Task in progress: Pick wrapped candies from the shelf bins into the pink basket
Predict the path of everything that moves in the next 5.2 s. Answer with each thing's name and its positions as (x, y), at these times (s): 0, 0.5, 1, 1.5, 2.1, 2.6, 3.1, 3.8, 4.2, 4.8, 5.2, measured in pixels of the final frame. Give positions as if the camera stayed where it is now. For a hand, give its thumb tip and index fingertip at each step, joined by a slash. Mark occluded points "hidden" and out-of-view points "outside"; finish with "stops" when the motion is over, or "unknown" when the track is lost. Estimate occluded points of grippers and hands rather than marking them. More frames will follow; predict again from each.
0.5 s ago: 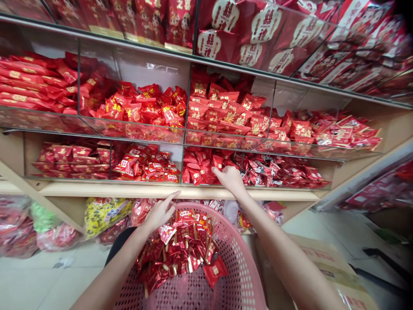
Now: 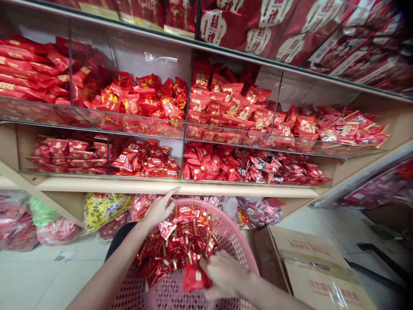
red wrapped candy packet: hidden hidden hidden hidden (208, 168) (207, 167) (222, 180) (174, 280) (182, 285) (182, 279) (182, 279)
right hand: (204, 293)/(206, 271) (197, 281)/(201, 266) (209, 169)/(214, 163) (202, 169)/(209, 167) (203, 171)/(207, 169) (201, 165)/(205, 170) (220, 175)/(220, 180) (182, 285)/(180, 281) (197, 295)/(200, 282) outside (197, 284)/(198, 274)

